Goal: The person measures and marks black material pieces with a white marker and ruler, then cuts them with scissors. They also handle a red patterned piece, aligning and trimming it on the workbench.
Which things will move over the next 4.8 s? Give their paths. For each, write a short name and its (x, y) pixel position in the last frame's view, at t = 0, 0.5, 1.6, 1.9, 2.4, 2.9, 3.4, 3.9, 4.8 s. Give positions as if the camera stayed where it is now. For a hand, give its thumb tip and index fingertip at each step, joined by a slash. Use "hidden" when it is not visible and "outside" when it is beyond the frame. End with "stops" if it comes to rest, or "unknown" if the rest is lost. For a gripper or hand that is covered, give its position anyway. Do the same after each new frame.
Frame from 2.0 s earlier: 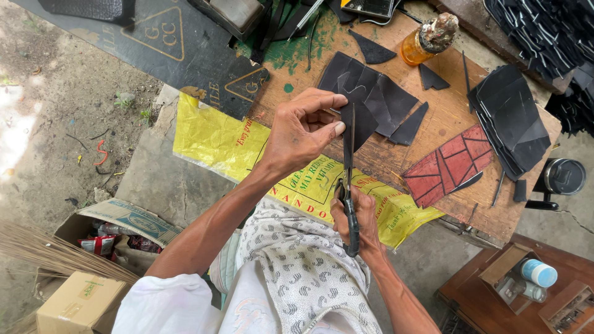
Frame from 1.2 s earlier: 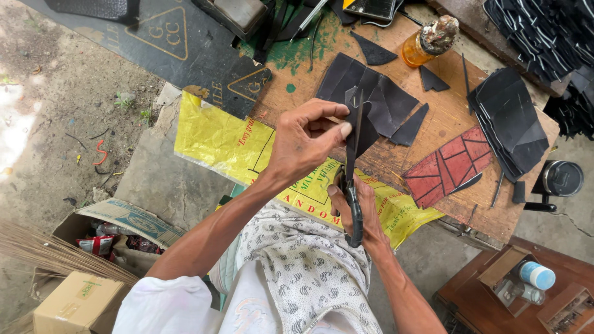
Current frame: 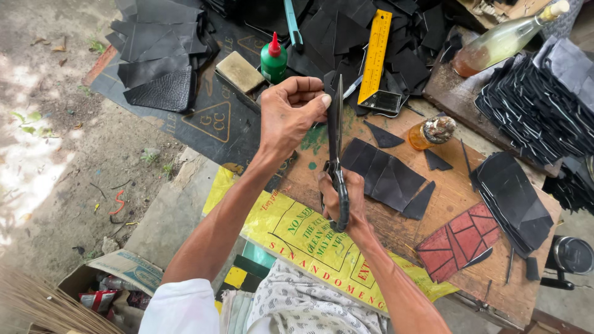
black-handled scissors: (336, 162) (345, 189) (470, 245) (474, 245) (482, 246) stops
narrow black leather strip: (330, 96) (341, 127) (412, 189) (412, 191) (412, 194) stops
wedge-shaped black leather piece: (419, 202) (419, 202) (419, 202) (419, 202) (431, 217) (457, 210) stops
left hand: (325, 97)/(321, 85) (331, 133)/(329, 116) (416, 182)/(415, 174) (415, 184)/(417, 173) (416, 188)/(417, 177) (413, 192)/(416, 180) (394, 204)/(414, 180) (390, 205)/(413, 179) (384, 204)/(412, 179)
right hand: (321, 176)/(326, 190) (325, 202)/(337, 209) (442, 263)/(472, 249) (457, 251)/(470, 235) (438, 207)/(446, 197) (408, 216)/(421, 196) (399, 218)/(417, 195) stops

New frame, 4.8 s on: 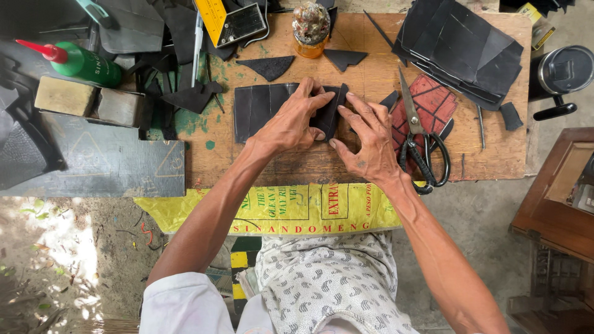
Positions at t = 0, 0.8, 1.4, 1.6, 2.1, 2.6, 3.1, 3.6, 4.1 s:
wedge-shaped black leather piece: (388, 102) (372, 117) (372, 114) (369, 119) (348, 113) (348, 117) (348, 117) (348, 120) (349, 123)
left hand: (316, 136)/(332, 93) (324, 137)/(338, 97) (326, 139)/(338, 97) (327, 140)/(338, 98) (327, 139)/(339, 98) (328, 138)/(339, 96) (328, 139)/(339, 97) (325, 134)/(339, 96) (321, 128)/(337, 87)
right hand: (335, 144)/(342, 109) (364, 134)/(371, 111) (360, 138)/(358, 118) (361, 136)/(371, 108) (342, 145)/(351, 114) (344, 144)/(347, 101) (345, 146)/(350, 105) (345, 147)/(348, 108) (358, 138)/(364, 101)

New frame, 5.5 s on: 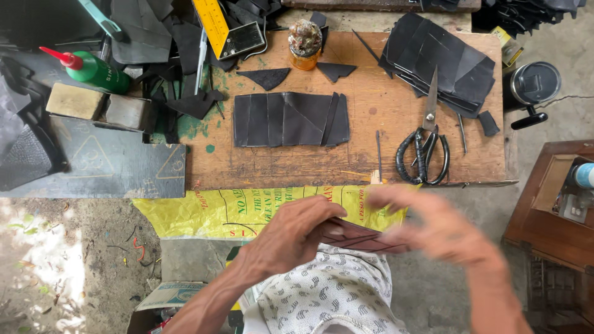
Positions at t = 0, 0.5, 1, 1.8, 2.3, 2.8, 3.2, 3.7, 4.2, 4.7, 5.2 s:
red patterned template: (362, 238) (376, 147) (290, 107) (287, 152) (337, 106) (298, 108) (283, 114) (288, 119) stops
left hand: (326, 229)/(342, 207) (317, 194)/(306, 161) (249, 110)/(243, 92) (254, 122)/(251, 96) (288, 142)/(279, 89) (255, 112)/(247, 91) (252, 117)/(245, 100) (259, 120)/(246, 116) (260, 122)/(249, 116) (256, 120)/(246, 117) (249, 123)/(230, 131)
right hand: (401, 223)/(382, 195) (390, 152)/(411, 118) (349, 111)/(352, 96) (342, 148)/(330, 131) (356, 102)/(361, 81) (340, 119)/(342, 94) (347, 132)/(345, 120) (349, 128)/(340, 115) (355, 125)/(342, 115) (342, 131)/(342, 117) (344, 132)/(338, 114)

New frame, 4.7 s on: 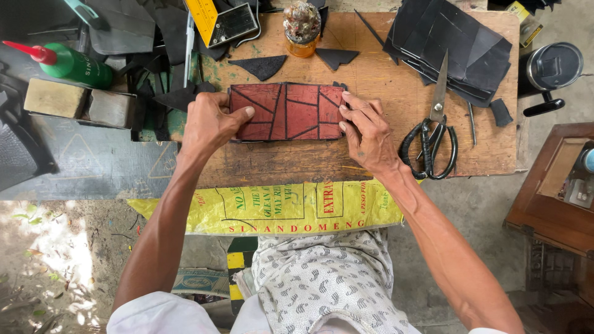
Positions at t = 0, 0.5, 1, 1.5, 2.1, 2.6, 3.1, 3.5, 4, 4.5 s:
left hand: (252, 113)/(241, 109) (244, 116)/(224, 124) (239, 116)/(227, 122) (238, 117)/(227, 123) (237, 117)/(228, 122) (232, 116)/(227, 117) (227, 124)/(219, 103) (223, 126)/(226, 102) (239, 128)/(239, 107) (232, 126)/(234, 101)
right hand: (343, 124)/(343, 109) (345, 124)/(339, 105) (348, 133)/(338, 107) (348, 130)/(338, 105) (344, 127)/(324, 109) (304, 127)/(289, 107) (283, 139)/(272, 105) (278, 146)/(271, 104) (292, 127)/(287, 104) (333, 137)/(333, 113)

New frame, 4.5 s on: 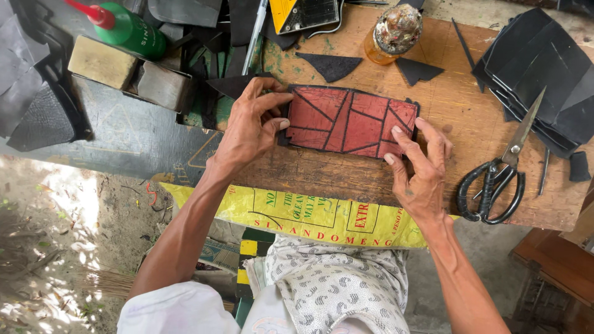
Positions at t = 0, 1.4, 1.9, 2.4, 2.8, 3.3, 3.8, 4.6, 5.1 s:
left hand: (283, 124)/(291, 97) (278, 122)/(287, 85) (278, 123)/(300, 95) (276, 119)/(297, 95) (331, 134)/(336, 112) (338, 162)/(373, 136) (341, 166)/(374, 143) (339, 168)/(380, 136) (347, 151)/(380, 128)
right hand: (388, 156)/(396, 132) (379, 157)/(394, 133) (394, 152)/(394, 132) (384, 155)/(393, 132) (384, 157)/(392, 132) (383, 163)/(393, 137) (380, 161)/(427, 118) (415, 159)/(442, 113) (418, 153)/(438, 116)

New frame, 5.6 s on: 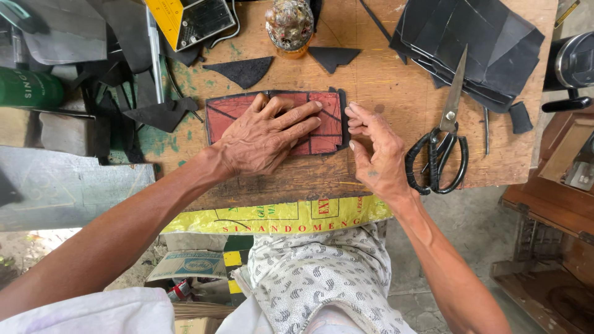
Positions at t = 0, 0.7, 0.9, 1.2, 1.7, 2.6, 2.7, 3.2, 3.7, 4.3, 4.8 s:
narrow black leather strip: hidden hidden hidden hidden hidden (387, 149) (394, 137) stops
left hand: (294, 144)/(315, 120) (293, 140)/(309, 114) (293, 141)/(309, 113) (289, 140)/(313, 100) (282, 141)/(302, 122) (297, 149)/(319, 118) (297, 149)/(320, 119) (298, 151)/(311, 126) stops
right hand: (352, 144)/(353, 104) (358, 133)/(364, 100) (356, 145)/(358, 113) (359, 138)/(367, 99) (336, 137)/(334, 89) (366, 128)/(376, 102) (342, 149)/(350, 118) (328, 156)/(352, 104) (321, 159)/(356, 95) (356, 138)/(352, 73) (327, 163)/(338, 73)

